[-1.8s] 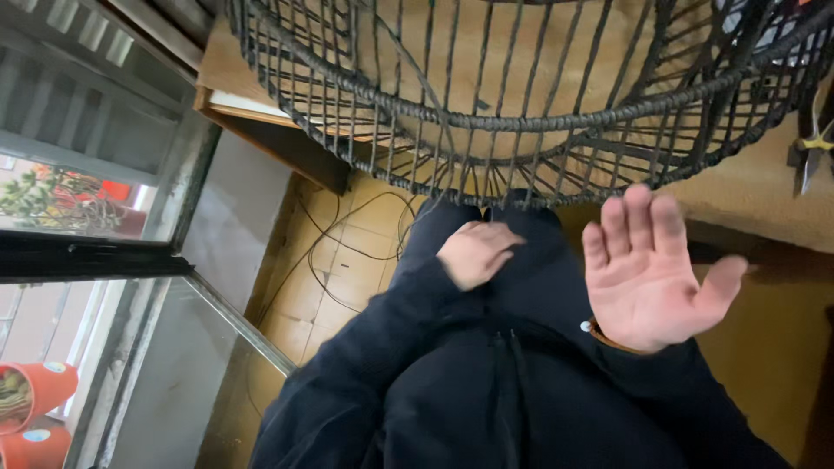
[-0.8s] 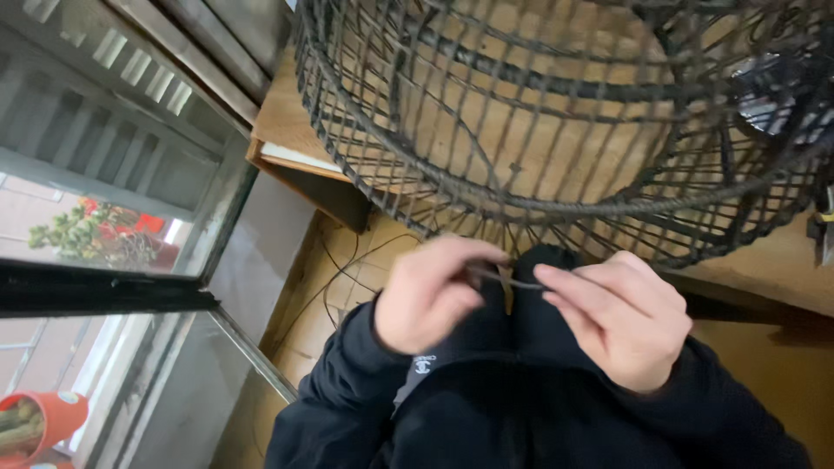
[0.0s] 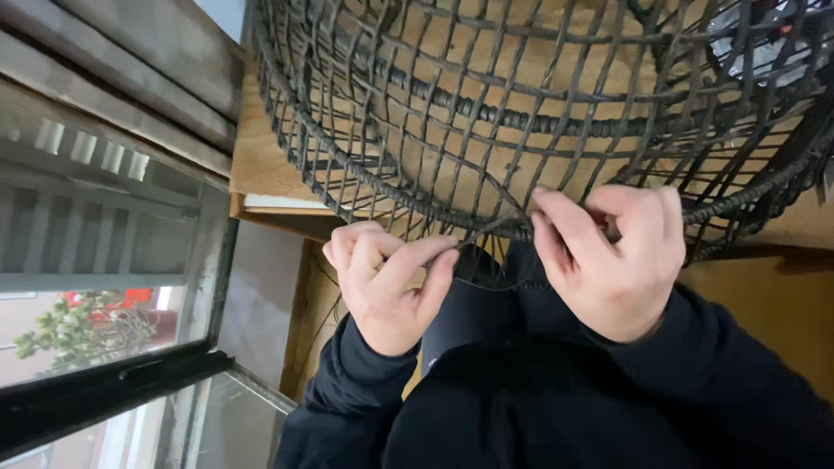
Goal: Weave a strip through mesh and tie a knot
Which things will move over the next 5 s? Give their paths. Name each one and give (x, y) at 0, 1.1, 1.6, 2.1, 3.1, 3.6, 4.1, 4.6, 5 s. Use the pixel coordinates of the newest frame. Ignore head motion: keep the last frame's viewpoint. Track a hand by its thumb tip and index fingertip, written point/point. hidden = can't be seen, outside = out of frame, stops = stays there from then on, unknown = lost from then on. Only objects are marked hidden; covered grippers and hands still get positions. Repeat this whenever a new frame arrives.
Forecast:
dark woven wicker basket frame: (534, 104) outside (580, 23) (600, 40) (623, 42) (634, 53) (617, 44) (604, 56) (591, 71)
long dark weaving strip: (502, 285) (568, 190) (557, 168) (548, 180) (593, 212) (597, 200) (573, 195) (586, 204) (582, 194)
left hand: (452, 248)/(451, 245) (558, 206)/(562, 151) (548, 158)/(529, 181) (558, 199)/(528, 189) (590, 218)/(572, 218) (614, 229)/(549, 209) (542, 224)/(499, 200) (578, 208)/(556, 218) (579, 196)/(558, 205)
right hand: (548, 200)/(543, 202) (582, 215)/(585, 197) (575, 152)/(583, 158) (585, 204)/(584, 202) (631, 236)/(622, 207) (647, 219)/(641, 205) (644, 207)/(639, 193) (627, 216)/(619, 206) (597, 190)/(595, 193)

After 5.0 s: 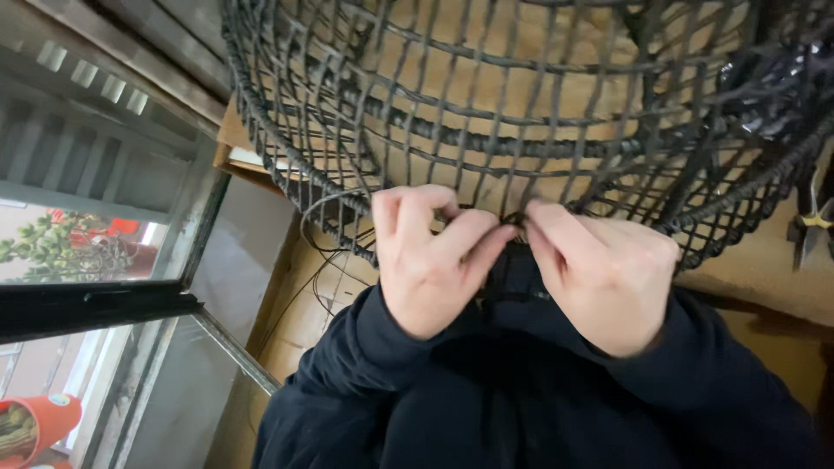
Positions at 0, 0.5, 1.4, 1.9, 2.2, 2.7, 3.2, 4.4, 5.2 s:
dark woven wicker basket frame: (515, 111) (531, 110) (550, 98) (545, 96) (544, 97) (507, 80) (509, 69) (533, 93) (539, 97)
long dark weaving strip: (517, 220) (564, 250) (623, 262) (591, 202) (584, 206) (631, 225) (633, 206) (656, 261) (699, 216)
left hand: (510, 223)/(491, 230) (573, 269)/(546, 256) (637, 288)/(619, 246) (576, 214)/(554, 246) (595, 228)/(559, 237) (555, 262)/(546, 249) (536, 270)/(538, 248) (613, 238)/(653, 203) (633, 246)/(649, 227)
right hand: (536, 217)/(534, 219) (585, 266)/(579, 240) (628, 281)/(630, 262) (611, 211)/(595, 201) (601, 207)/(594, 199) (632, 259)/(668, 234) (636, 235)/(674, 223) (727, 346)/(660, 314) (743, 294)/(732, 266)

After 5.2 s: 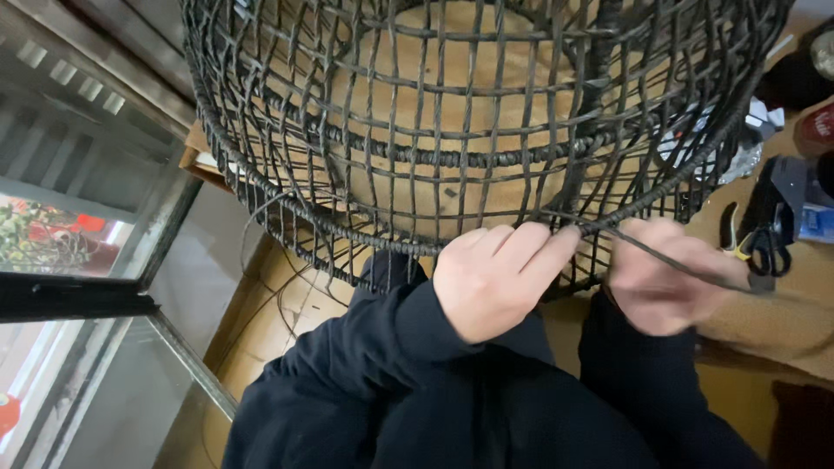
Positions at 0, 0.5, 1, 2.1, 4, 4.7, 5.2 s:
dark woven wicker basket frame: (469, 117) (461, 119) (451, 111) (459, 108) (449, 117) (479, 120) (475, 123)
long dark weaving strip: (625, 238) (645, 221) (568, 225) (552, 239) (559, 235) (556, 251) (650, 262)
left hand: (561, 260)/(576, 243) (489, 277)/(499, 267) (485, 281)/(485, 267) (473, 283)/(475, 272) (472, 278)/(495, 264) (464, 284)/(472, 278) (463, 283)/(473, 276)
right hand: (661, 311)/(653, 285) (717, 290)/(673, 253) (573, 244)/(567, 226) (603, 267)/(589, 251) (667, 266)/(612, 238) (573, 268)/(537, 261) (728, 296)/(694, 306)

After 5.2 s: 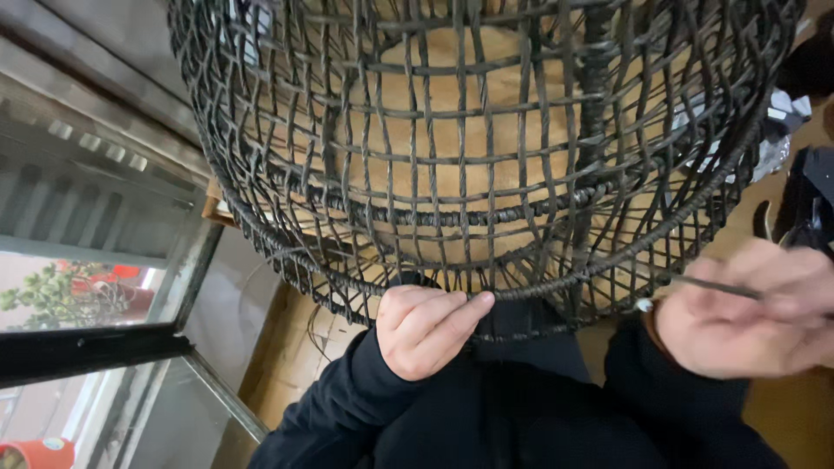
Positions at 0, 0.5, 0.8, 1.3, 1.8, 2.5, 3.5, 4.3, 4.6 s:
dark woven wicker basket frame: (476, 150) (473, 149) (473, 147) (469, 140) (468, 132) (469, 136) (500, 141) (502, 113) (509, 116)
long dark weaving strip: (671, 275) (574, 252) (599, 231) (655, 237) (572, 247) (557, 244) (654, 206) (541, 238) (517, 249)
left hand: (480, 310)/(488, 303) (480, 307)/(491, 304) (529, 297)/(534, 263) (520, 288)/(516, 255) (515, 289)/(522, 258) (513, 291)/(500, 276) (509, 289)/(498, 274) (495, 290)/(488, 275) (497, 291)/(488, 276)
right hand: (759, 309)/(725, 319) (593, 257)/(582, 253) (654, 225)/(630, 214) (718, 260)/(703, 252) (589, 258)/(572, 251) (614, 262)/(599, 256) (682, 215)/(701, 200) (583, 250)/(587, 241) (546, 270)/(556, 249)

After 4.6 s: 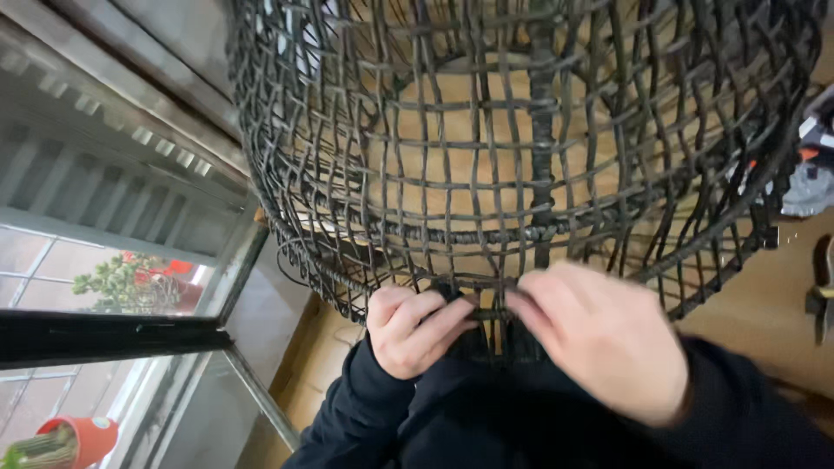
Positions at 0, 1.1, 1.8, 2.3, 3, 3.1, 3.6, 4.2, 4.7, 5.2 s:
dark woven wicker basket frame: (515, 156) (506, 172) (505, 168) (501, 176) (503, 174) (508, 172) (508, 172) (510, 177) (505, 176) (510, 180)
long dark weaving strip: (502, 284) (521, 288) (629, 269) (521, 282) (525, 286) (555, 278) (624, 259) (542, 281) (633, 276) (522, 286)
right hand: (526, 310)/(540, 291) (558, 310)/(568, 283) (643, 300)/(664, 269) (551, 302)/(564, 286) (543, 308)/(557, 282) (582, 293)/(596, 282) (647, 278)/(672, 257) (570, 294)/(584, 283) (649, 289)/(671, 282) (555, 307)/(571, 277)

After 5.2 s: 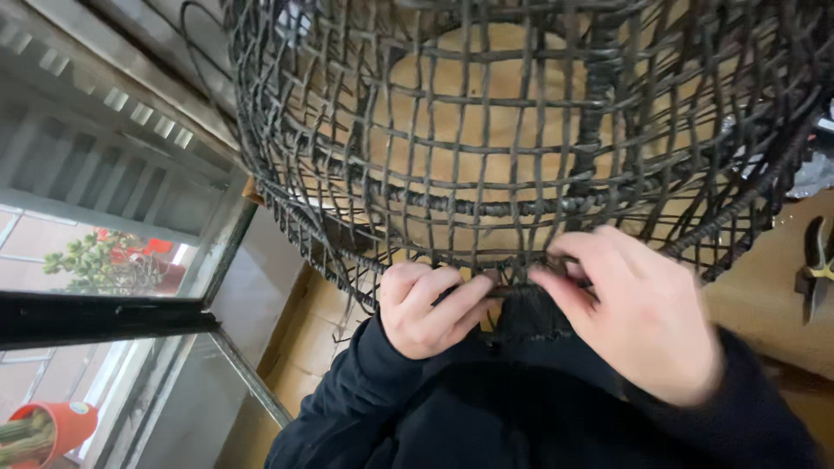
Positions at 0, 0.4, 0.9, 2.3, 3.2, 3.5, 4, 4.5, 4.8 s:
long dark weaving strip: (528, 261) (542, 257) (625, 256) (618, 246) (563, 252) (593, 267) (557, 257) (547, 262) (619, 244)
right hand: (561, 281)/(577, 252) (581, 263)/(593, 256) (647, 268)/(656, 259) (640, 267)/(644, 255) (580, 261)/(601, 267) (611, 281)/(647, 291) (593, 267)/(614, 263) (553, 274)/(594, 280) (684, 264)/(670, 254)

